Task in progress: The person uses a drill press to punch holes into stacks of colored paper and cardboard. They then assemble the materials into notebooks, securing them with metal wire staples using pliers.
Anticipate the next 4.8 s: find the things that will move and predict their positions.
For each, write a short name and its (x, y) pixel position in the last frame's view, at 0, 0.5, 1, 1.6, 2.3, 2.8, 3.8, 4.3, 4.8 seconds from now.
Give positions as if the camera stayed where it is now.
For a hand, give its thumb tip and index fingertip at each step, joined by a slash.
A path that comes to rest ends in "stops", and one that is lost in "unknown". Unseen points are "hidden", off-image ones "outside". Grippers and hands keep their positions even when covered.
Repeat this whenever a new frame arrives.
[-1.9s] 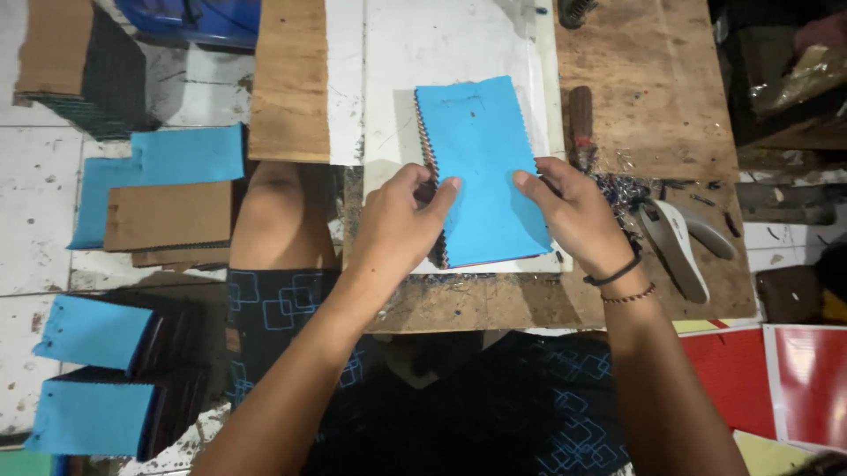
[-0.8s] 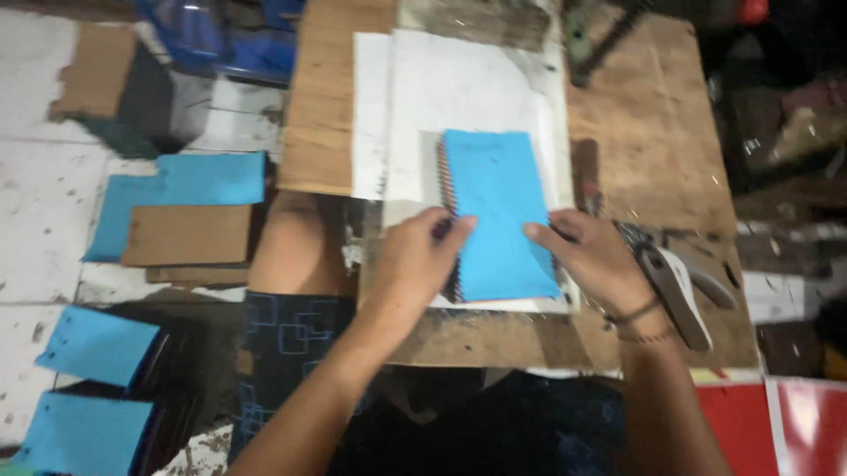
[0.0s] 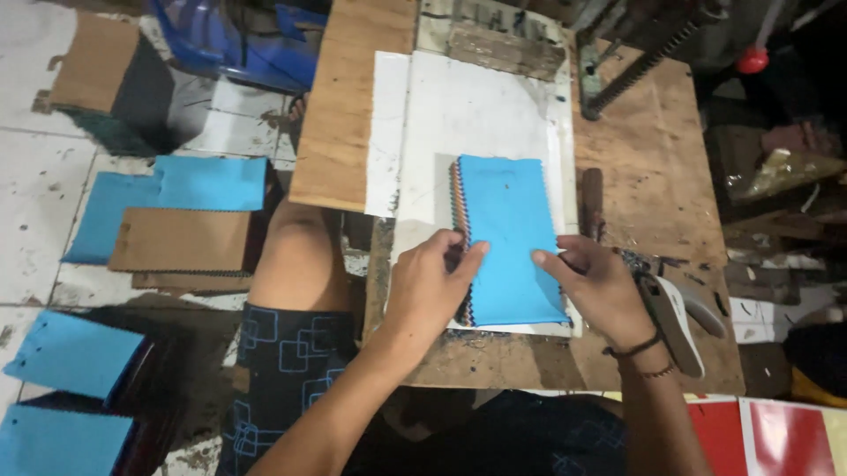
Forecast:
blue-topped stack of colored swatches: (510, 241) (508, 219) (512, 231) (529, 234) stops
left hand: (486, 246)/(463, 242) (567, 370)/(560, 282) (566, 369)/(558, 281) (517, 306)/(533, 298) (498, 317)/(513, 306) (503, 329)/(507, 312) (493, 309)/(498, 305) (506, 333)/(498, 319) (492, 312)/(487, 307)
right hand: (534, 254)/(559, 245) (542, 180)/(486, 199) (587, 96)/(585, 77) (592, 331)/(589, 320) (593, 311)/(589, 299) (586, 307)/(584, 302) (583, 316)/(585, 314) (581, 330)/(585, 313) (582, 319)/(583, 303)

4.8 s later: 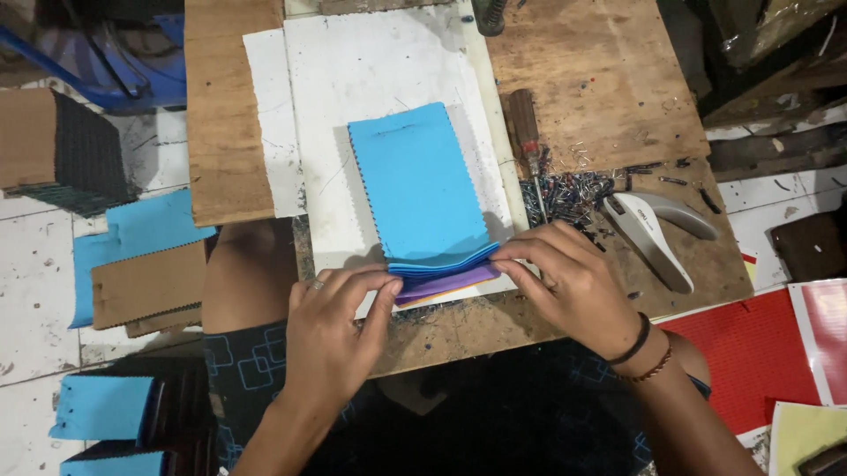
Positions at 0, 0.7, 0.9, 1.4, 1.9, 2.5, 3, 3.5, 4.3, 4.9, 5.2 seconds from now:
blue-topped stack of colored swatches: (421, 198) (419, 201) (422, 206) (415, 214) (420, 207) (411, 206) (405, 209) (405, 207) (409, 205) stops
left hand: (395, 291)/(397, 285) (401, 307)/(397, 282) (369, 220)/(334, 173) (378, 167)/(334, 141) (368, 167)/(343, 139) (398, 336)/(395, 323) (390, 326)/(388, 304) (393, 322)/(390, 301) (385, 332)/(385, 298) (368, 273)/(396, 318) (395, 282)/(398, 319)
right hand: (498, 271)/(494, 254) (497, 269)/(492, 261) (503, 184)/(491, 157) (446, 157)/(451, 123) (445, 160)/(452, 125) (447, 303)/(438, 278) (444, 293)/(441, 275) (443, 279)/(439, 261) (424, 295)/(419, 268) (425, 303)/(424, 262) (550, 245)/(577, 221)

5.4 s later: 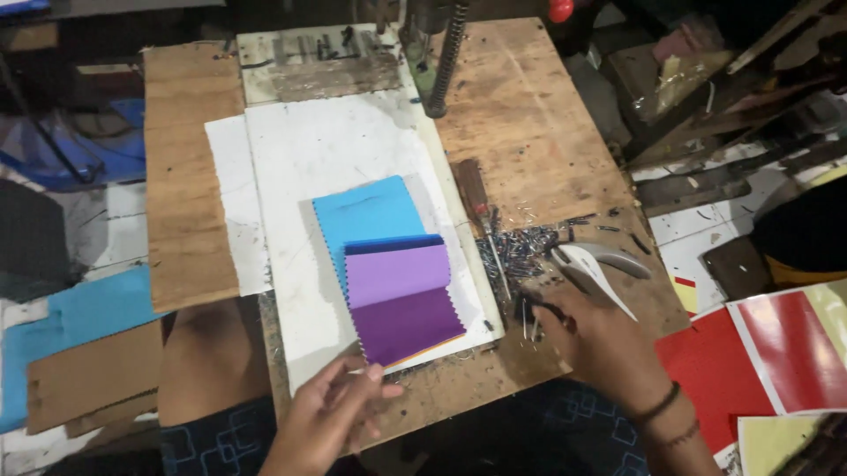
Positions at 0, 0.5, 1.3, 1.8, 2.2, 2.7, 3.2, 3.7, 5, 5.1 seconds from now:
black binder clip: (536, 307) (412, 393) (423, 398) (385, 408) (381, 396) (377, 394) (419, 350) (425, 339) (433, 365) (433, 365)
left hand: (377, 371)/(379, 370) (402, 409)/(368, 360) (390, 387)/(376, 356) (377, 354)/(370, 378) (379, 352)/(360, 384) (380, 351)/(363, 384) (378, 355)/(371, 382) (376, 355)/(373, 379) (374, 348)/(357, 297) (375, 351)/(362, 300)
right hand: (541, 320)/(546, 303) (427, 394)/(428, 407) (418, 424)/(426, 451) (396, 426)/(424, 456) (394, 416)/(422, 452) (392, 413)/(421, 450) (433, 374)/(453, 419) (430, 354)/(443, 403) (443, 309)/(449, 322) (442, 309)/(447, 311)

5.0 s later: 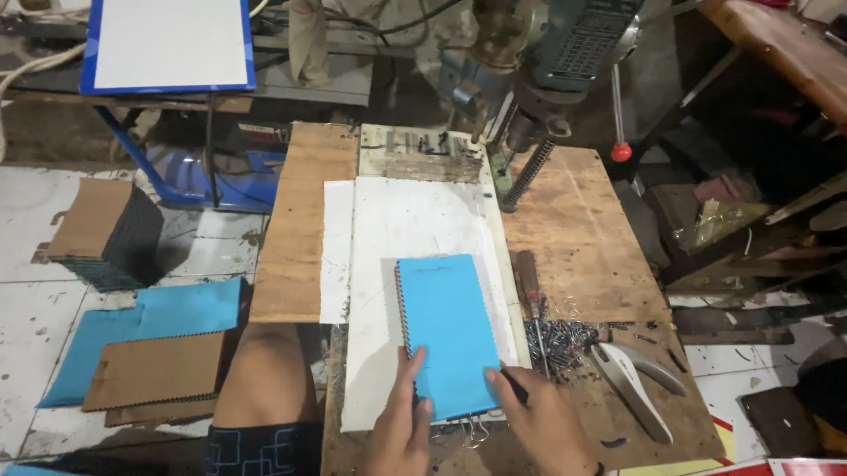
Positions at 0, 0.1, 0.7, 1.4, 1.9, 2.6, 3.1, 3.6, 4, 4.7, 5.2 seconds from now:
blue-topped stack of colored swatches: (450, 336) (450, 336) (433, 331) (415, 342) (404, 346) (433, 282) (438, 215) (439, 207) stops
black binder clip: (472, 426) (472, 426) (413, 416) (339, 405) (331, 412) (355, 299) (375, 194) stops
left hand: (429, 395)/(419, 348) (433, 395)/(424, 351) (384, 403)/(397, 355) (326, 358)/(343, 373) (333, 369)/(345, 383) (371, 266)/(368, 283) (407, 172)/(394, 189) (403, 164)/(386, 182) (395, 167)/(373, 153) (395, 230)/(401, 202) (398, 228)/(403, 203)
right hand: (491, 375)/(492, 391) (491, 374)/(491, 381) (466, 262)/(460, 254) (448, 279)/(464, 303) (434, 285)/(464, 299) (493, 244)/(487, 252) (512, 207)/(508, 207) (501, 197)/(499, 196) (501, 184)/(500, 190) (511, 192)/(511, 199) (513, 195)/(512, 200)

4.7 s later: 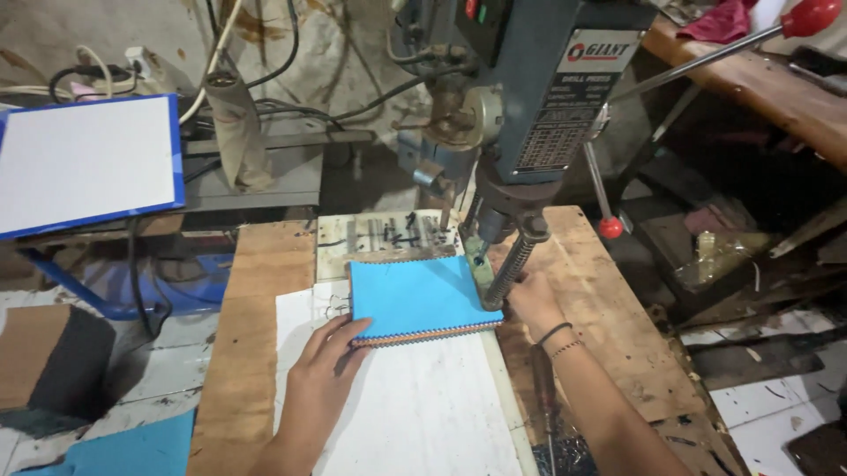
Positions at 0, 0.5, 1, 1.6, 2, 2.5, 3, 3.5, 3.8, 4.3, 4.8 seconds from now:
drill press feed handle with red knobs: (614, 103) (614, 103) (614, 103) (614, 103) (607, 102) (615, 123) (626, 109) (621, 92) (627, 76) (641, 86) (643, 97)
left hand: (365, 354)/(368, 323) (368, 352)/(370, 324) (368, 352)/(372, 324) (366, 358)/(367, 317) (369, 368)/(343, 314) (478, 346)/(453, 275) (487, 342)/(463, 266) (486, 344)/(445, 265) (440, 352)/(392, 268) (430, 347)/(385, 272) (429, 346)/(385, 272)
right hand: (496, 277)/(497, 285) (498, 280)/(498, 287) (502, 282)/(497, 288) (608, 236)/(587, 244) (679, 13)/(715, 42) (612, 69)/(602, 89) outside outside outside outside/(772, 30) (741, 56)/(775, 128)

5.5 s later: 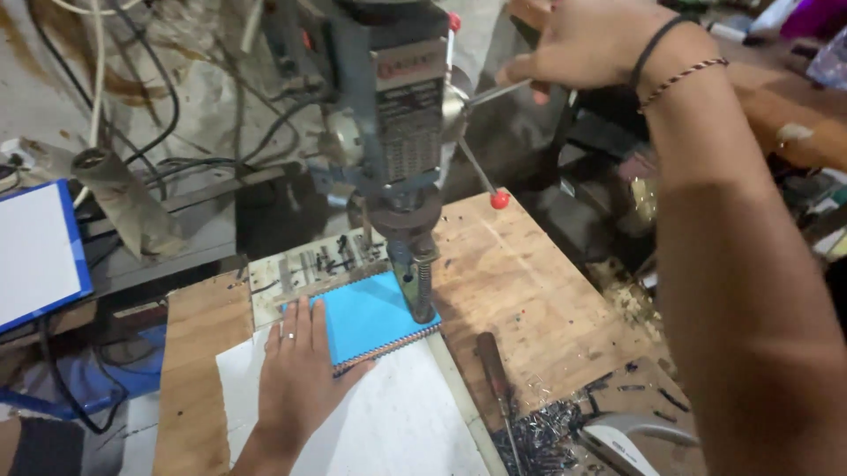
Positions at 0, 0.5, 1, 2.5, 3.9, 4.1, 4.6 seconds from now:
drill press feed handle with red knobs: (483, 99) (472, 103) (462, 107) (511, 112) (514, 119) stops

